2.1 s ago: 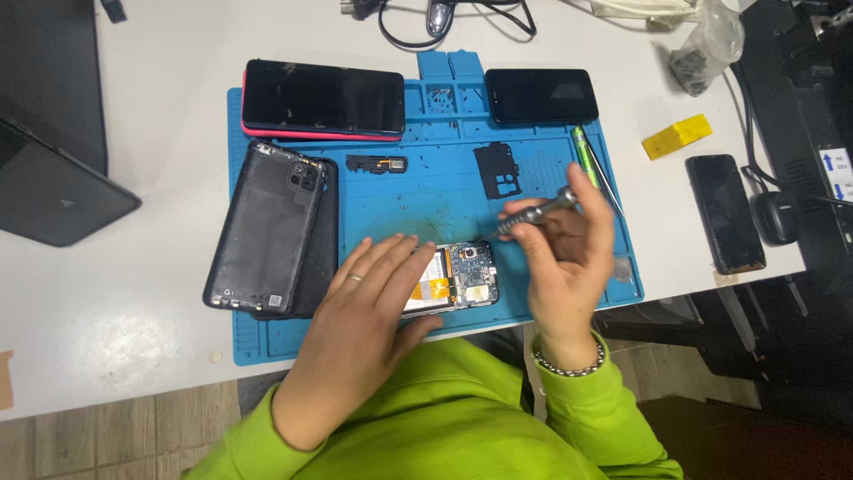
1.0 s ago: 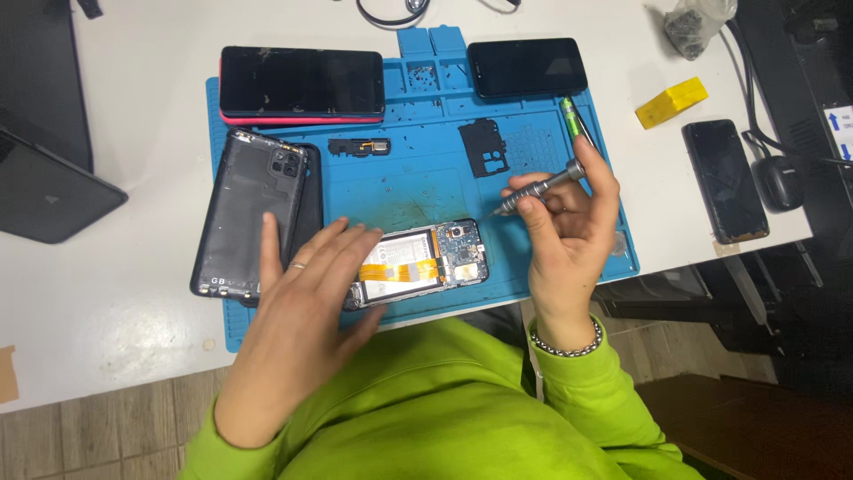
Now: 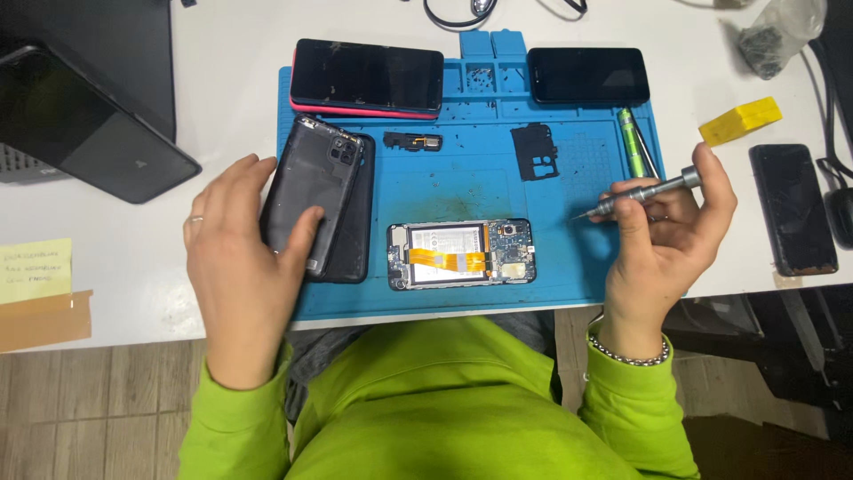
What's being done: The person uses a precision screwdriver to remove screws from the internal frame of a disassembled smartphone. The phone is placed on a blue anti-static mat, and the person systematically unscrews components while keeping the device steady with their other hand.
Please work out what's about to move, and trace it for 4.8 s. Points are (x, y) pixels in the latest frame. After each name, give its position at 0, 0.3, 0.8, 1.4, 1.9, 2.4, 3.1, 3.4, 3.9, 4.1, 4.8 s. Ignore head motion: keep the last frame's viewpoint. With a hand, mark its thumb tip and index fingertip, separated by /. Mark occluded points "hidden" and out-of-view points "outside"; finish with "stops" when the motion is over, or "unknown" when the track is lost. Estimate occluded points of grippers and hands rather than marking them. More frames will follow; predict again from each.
silver precision screwdriver: (640, 195) (613, 201) stops
small black speaker module: (412, 141) (412, 141) (418, 140) (425, 138) (422, 107) (416, 140) (392, 243) (388, 245) (397, 254) stops
left hand: (312, 210)/(274, 166) (360, 217)/(323, 165) (413, 134)/(419, 127) (402, 133)/(406, 130) (411, 103)/(411, 108) (407, 144)/(404, 151) (390, 265)/(377, 258) (386, 266)/(377, 226) (389, 285)/(403, 230) (389, 288)/(401, 229) (399, 288)/(408, 242)
right hand: (627, 188)/(709, 153) (605, 192)/(664, 146) (612, 194)/(671, 151) (608, 194)/(663, 150) (608, 190)/(661, 149) (609, 188)/(665, 148) (596, 188)/(645, 153) (603, 186)/(655, 151) stops

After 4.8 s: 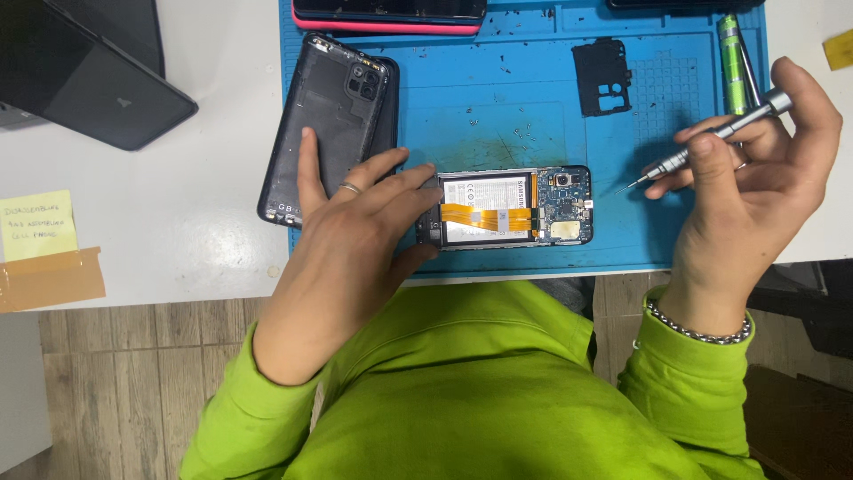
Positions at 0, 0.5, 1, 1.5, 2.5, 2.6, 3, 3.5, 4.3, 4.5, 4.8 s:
silver precision screwdriver: (709, 141) (705, 145) (702, 146) (692, 144) (722, 80) (693, 18) (492, 2) (489, 30) (501, 26) (502, 73) (501, 99)
small black speaker module: (429, 221) (429, 219) (433, 213) (450, 216) (455, 198) (452, 206) stops
opened smartphone with exposed battery: (505, 208) (505, 206) (507, 207) (522, 206) (532, 205) (530, 206) (528, 208) stops
left hand: (432, 252)/(443, 198) (428, 258)/(442, 199) (439, 237)/(425, 214) (447, 253)/(461, 211) (468, 255)/(461, 222) (464, 261)/(465, 238) (473, 275)/(466, 254) (469, 270)/(466, 254) stops
right hand: (703, 123)/(789, 72) (704, 119)/(792, 66) (695, 125)/(780, 69) (687, 130)/(781, 62) (681, 110)/outside (646, 65)/outside (478, 43)/outside (482, 58)/outside (489, 55)/outside (486, 96)/outside (492, 109)/(521, 19)

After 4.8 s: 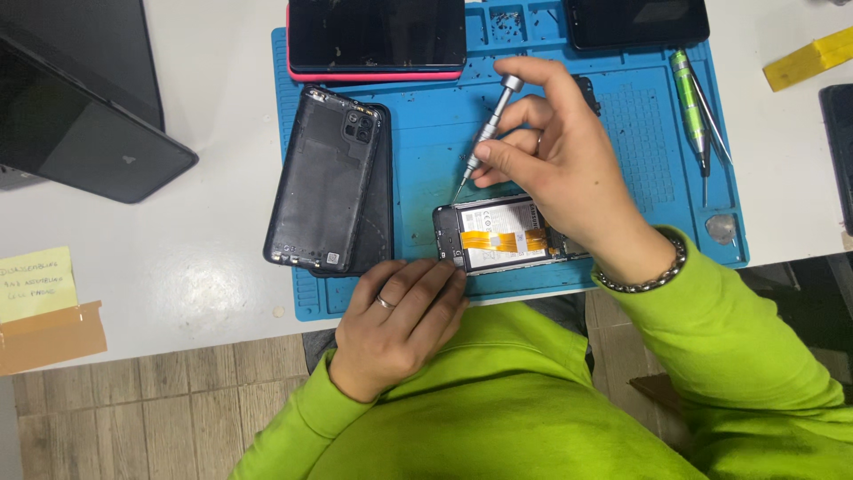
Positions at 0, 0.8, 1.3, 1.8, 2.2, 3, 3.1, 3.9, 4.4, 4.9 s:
silver precision screwdriver: (485, 137) (461, 165) (462, 167) (461, 165) (458, 169) (456, 173) (454, 175) (453, 177) (454, 177) (449, 189)
right hand: (478, 147)/(497, 68) (459, 179)/(466, 98) (460, 185)/(464, 106) (457, 183)/(463, 100) (454, 189)/(456, 107) (455, 196)/(447, 113) (455, 200)/(445, 117) (452, 206)/(442, 122) (455, 204)/(445, 120) (451, 210)/(438, 135)

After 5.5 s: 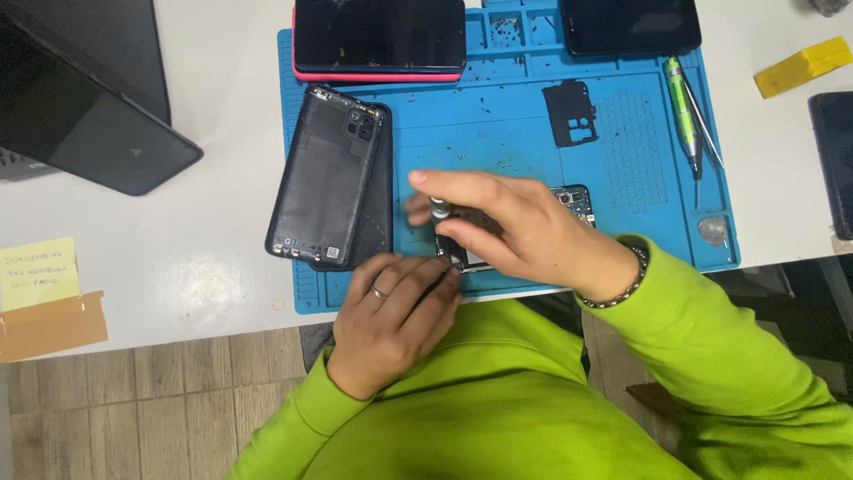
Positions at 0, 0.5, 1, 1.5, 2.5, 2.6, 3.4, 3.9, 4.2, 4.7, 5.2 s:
silver precision screwdriver: (441, 213) (443, 213) (442, 208) (437, 216) (442, 213) (440, 217) (436, 210) (440, 199) (446, 215) (510, 106) (491, 94)
opened smartphone with exposed battery: (514, 231) (513, 230) (509, 229) (504, 232) (503, 232) (504, 233) (497, 234) (499, 234) (501, 235) stops
right hand: (442, 227)/(420, 182) (427, 237)/(423, 180) (441, 233)/(427, 169) (444, 227)/(420, 185) (445, 233)/(423, 183) (432, 242)/(420, 188) (434, 231)/(410, 166) (439, 221)/(415, 159) (438, 234)/(425, 182) (491, 128)/(539, 40) (471, 115)/(501, 33)

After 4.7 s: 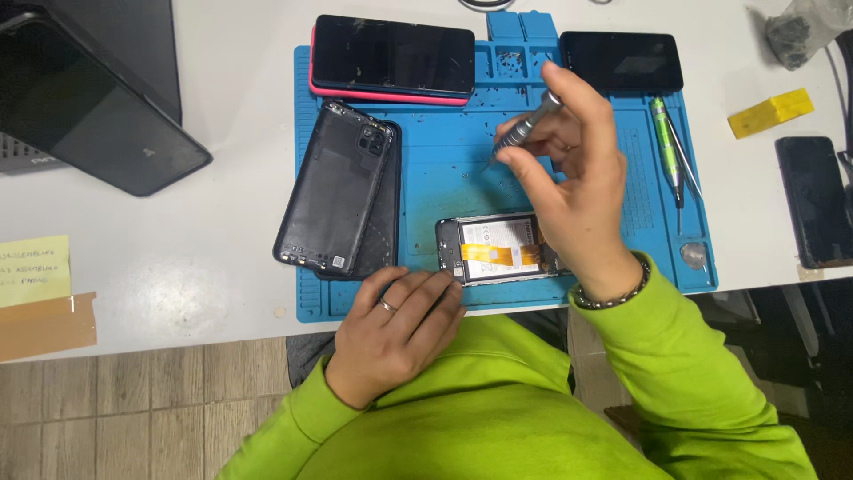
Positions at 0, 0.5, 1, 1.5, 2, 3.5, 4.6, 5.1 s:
silver precision screwdriver: (520, 131) (501, 119) (498, 147) (485, 173) (485, 174) (484, 175) (471, 208) (463, 211)
right hand: (500, 150)/(550, 74) (480, 137)/(514, 65) (474, 162)/(510, 80) (467, 191)/(478, 123) (467, 193)/(477, 125) (466, 197)/(475, 124) (475, 219)/(454, 163) (462, 228)/(440, 180)

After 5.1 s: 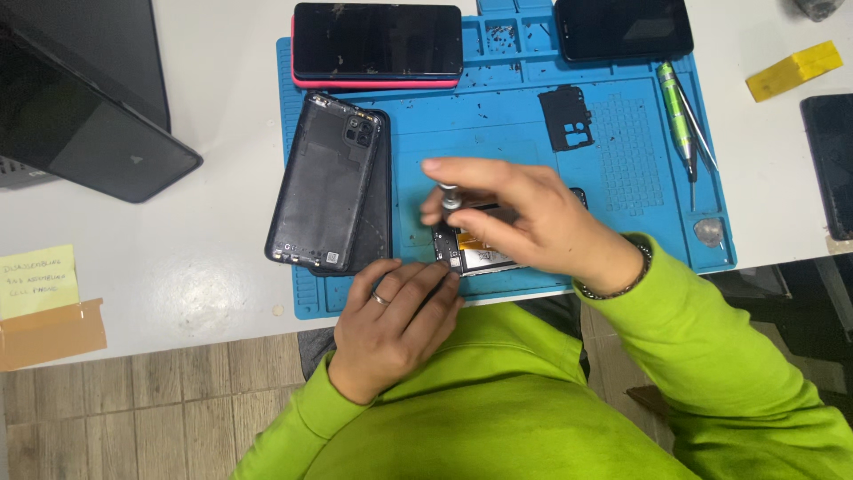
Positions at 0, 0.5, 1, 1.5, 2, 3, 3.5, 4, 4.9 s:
silver precision screwdriver: (450, 201) (463, 198) (459, 199) (452, 195) (495, 101) (488, 107) (506, 142) (511, 248) (499, 252)
right hand: (452, 218)/(423, 169) (454, 227)/(455, 167) (442, 235)/(450, 172) (435, 235)/(441, 165) (479, 129)/(516, 37) (472, 130)/(499, 46) (485, 170)/(526, 70) (489, 260)/(517, 212) (474, 269)/(496, 222)

